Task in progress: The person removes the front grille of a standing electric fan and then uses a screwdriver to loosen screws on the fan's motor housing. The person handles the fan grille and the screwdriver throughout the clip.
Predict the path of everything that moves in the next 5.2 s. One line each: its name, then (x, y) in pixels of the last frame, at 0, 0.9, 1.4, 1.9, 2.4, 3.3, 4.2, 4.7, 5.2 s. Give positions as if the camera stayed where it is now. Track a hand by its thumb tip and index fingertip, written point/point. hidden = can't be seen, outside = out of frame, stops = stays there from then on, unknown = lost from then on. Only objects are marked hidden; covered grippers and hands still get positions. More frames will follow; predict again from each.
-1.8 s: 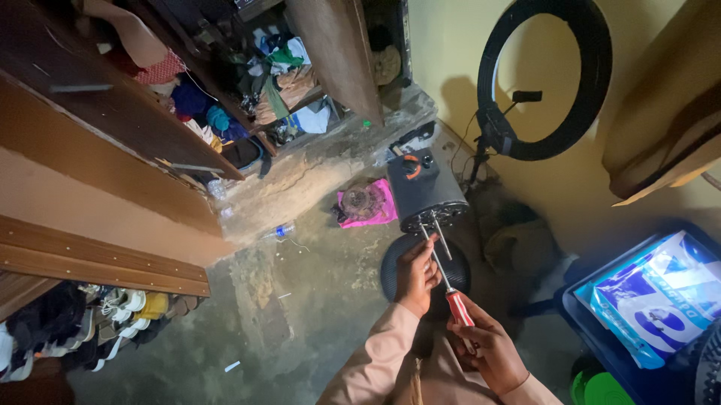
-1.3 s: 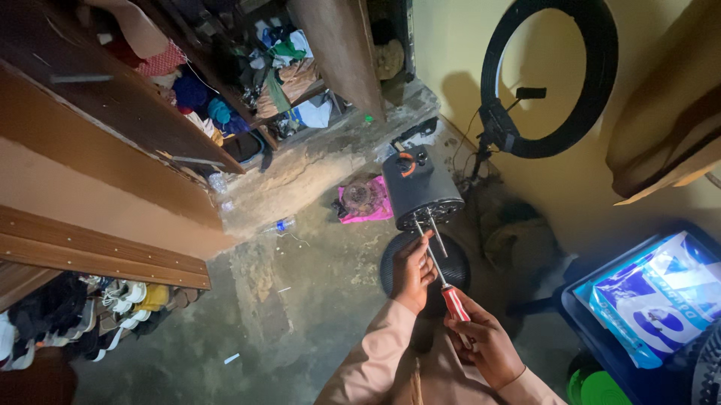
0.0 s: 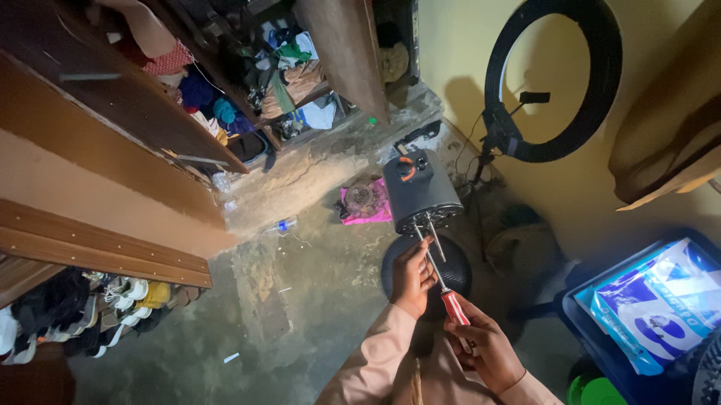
red and white handled screwdriver: (448, 296) (449, 274) (459, 275) (455, 283) (459, 277) (469, 269) (460, 270) (467, 283) (474, 287)
dark grey fan motor housing: (421, 191) (424, 175) (426, 181) (428, 189) (430, 182) (424, 180) (427, 191) (429, 188) (429, 184)
left hand: (423, 242)/(435, 238) (440, 227)/(447, 225) (447, 233)/(452, 229) (449, 235)/(454, 236) (445, 234)/(452, 232) (442, 232)/(450, 228) (452, 239)/(459, 238) (452, 240)/(460, 235) (450, 234)/(458, 232)
right hand: (452, 326)/(447, 294) (466, 283)/(450, 280) (484, 296)/(484, 285) (468, 315)/(485, 304) (469, 314)/(487, 303) (483, 305)/(502, 292) (473, 304)/(481, 291) (485, 309)/(484, 282) (491, 307)/(484, 283)

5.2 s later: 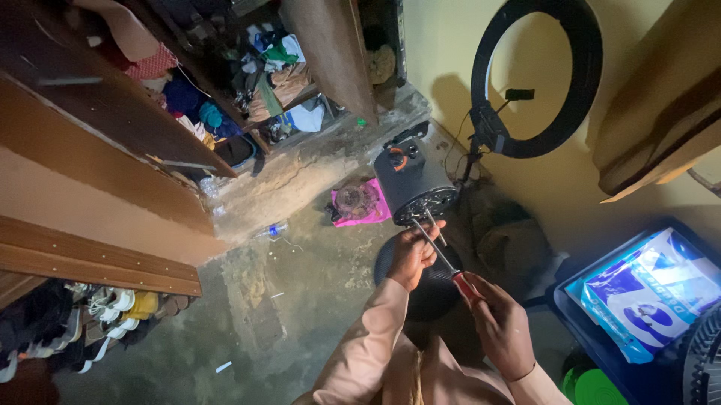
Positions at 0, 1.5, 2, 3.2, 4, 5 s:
red and white handled screwdriver: (460, 279) (449, 281) (450, 279) (454, 266) (447, 261) (449, 261)
right hand: (477, 298)/(469, 274) (463, 300)/(456, 278) (463, 296)/(455, 276) (468, 295)/(482, 287) (457, 297)/(464, 275) (457, 292)/(454, 285)

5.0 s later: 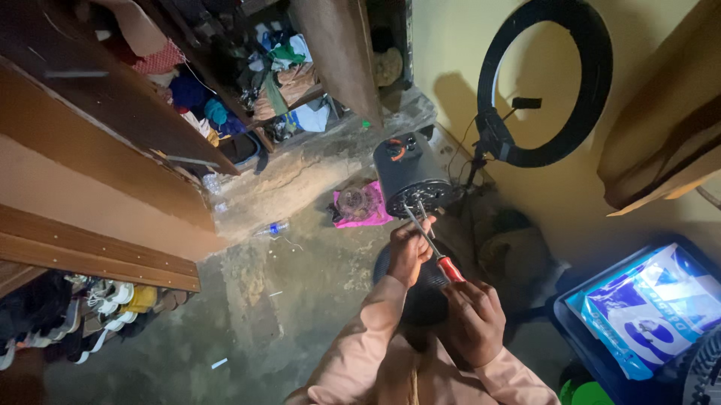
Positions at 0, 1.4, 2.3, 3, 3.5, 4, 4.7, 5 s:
red and white handled screwdriver: (445, 264) (441, 259) (440, 259) (444, 259) (443, 257) (448, 254) (437, 260) (426, 272)
left hand: (427, 223)/(436, 222) (423, 220)/(430, 215) (423, 216)/(431, 213) (422, 215)/(430, 209) (425, 215)/(428, 214) (419, 227)/(421, 204) (392, 210)/(397, 207) (392, 211)/(398, 208)
right hand: (453, 296)/(449, 289) (454, 295)/(462, 284) (451, 292)/(464, 278) (457, 281)/(468, 274) (466, 282)/(470, 273) (458, 283)/(469, 280) (454, 287)/(456, 270) (442, 280)/(427, 276)

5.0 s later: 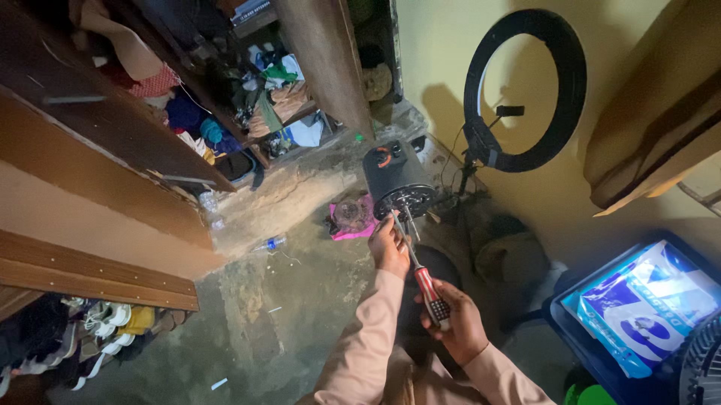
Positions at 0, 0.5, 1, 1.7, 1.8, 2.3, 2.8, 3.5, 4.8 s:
red and white handled screwdriver: (422, 276) (418, 276) (420, 275) (413, 276) (413, 274) (421, 272) (423, 271) (449, 294) (445, 296)
dark grey fan motor housing: (399, 181) (399, 180) (400, 180) (400, 179) (401, 178) (400, 177) (399, 176) (400, 183) (395, 199)
left hand: (389, 216)/(395, 213) (389, 213)/(395, 213) (389, 214)/(397, 212) (389, 213)/(397, 212) (389, 213)/(396, 213) (388, 212)/(394, 213) (391, 209)/(387, 226) (385, 223)/(388, 229) (406, 241)/(412, 237)
right hand: (438, 282)/(424, 280) (429, 284)/(418, 285) (432, 274)/(413, 281) (424, 283)/(410, 285) (418, 281)/(411, 286) (420, 282)/(425, 274) (424, 281)/(426, 274) (455, 304)/(451, 295) (450, 301)/(446, 298)

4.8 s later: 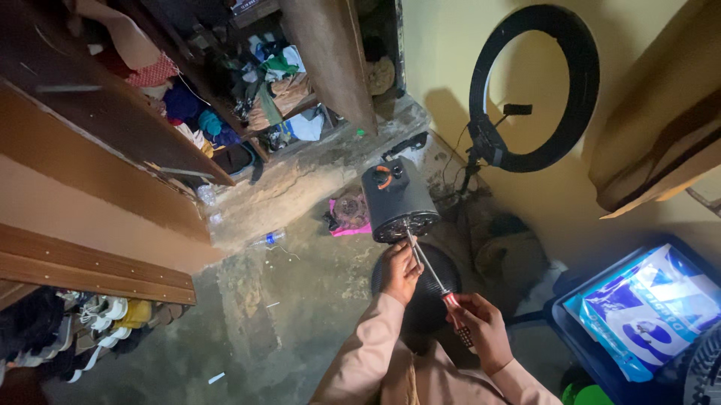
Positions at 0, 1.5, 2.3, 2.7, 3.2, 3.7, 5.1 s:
red and white handled screwdriver: (448, 298) (447, 296) (445, 288) (446, 281) (456, 274) (452, 273) (453, 269)
dark grey fan motor housing: (399, 200) (402, 197) (405, 189) (405, 185) (412, 180) stops
left hand: (410, 243)/(416, 239) (408, 237)/(414, 237) (409, 234)/(411, 238) (423, 234)/(432, 232) (437, 222)/(437, 228) (434, 221)/(434, 227) (431, 227)/(429, 234)
right hand: (454, 304)/(449, 300) (451, 301)/(445, 298) (459, 291)/(447, 294) (461, 284)/(449, 288) (468, 279)/(456, 277) (463, 279)/(453, 279) (456, 277)/(454, 274)

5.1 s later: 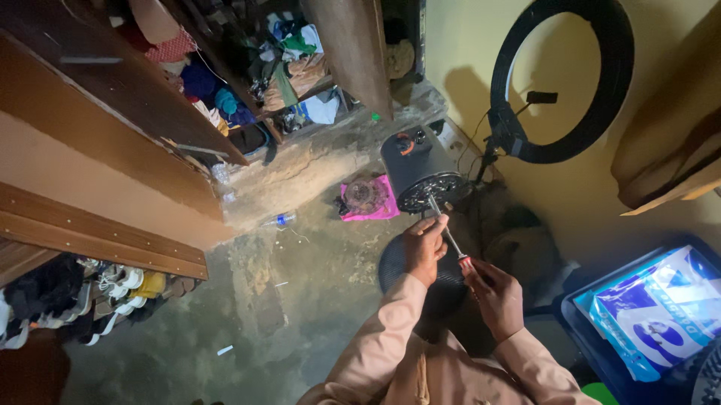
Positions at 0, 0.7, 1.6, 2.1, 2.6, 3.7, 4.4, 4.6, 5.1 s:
red and white handled screwdriver: (464, 262) (464, 277) (464, 272) (464, 272) (469, 273) (470, 267) (472, 273) (478, 273) (472, 276)
dark grey fan motor housing: (422, 170) (423, 179) (420, 175) (414, 180) (421, 178) (409, 180) (416, 181) stops
left hand: (443, 219)/(441, 226) (450, 233)/(450, 241) (443, 230)/(441, 240) (440, 229)/(440, 238) (447, 231)/(447, 234) (437, 228)/(436, 237) (442, 230)/(443, 237) stops
right hand: (467, 271)/(465, 268) (462, 287)/(467, 287) (482, 282)/(470, 294) (494, 288)/(486, 280) (491, 299)/(492, 286) (497, 292)/(505, 275) (500, 291)/(499, 280) (507, 288)/(502, 281) (507, 295)/(490, 290)

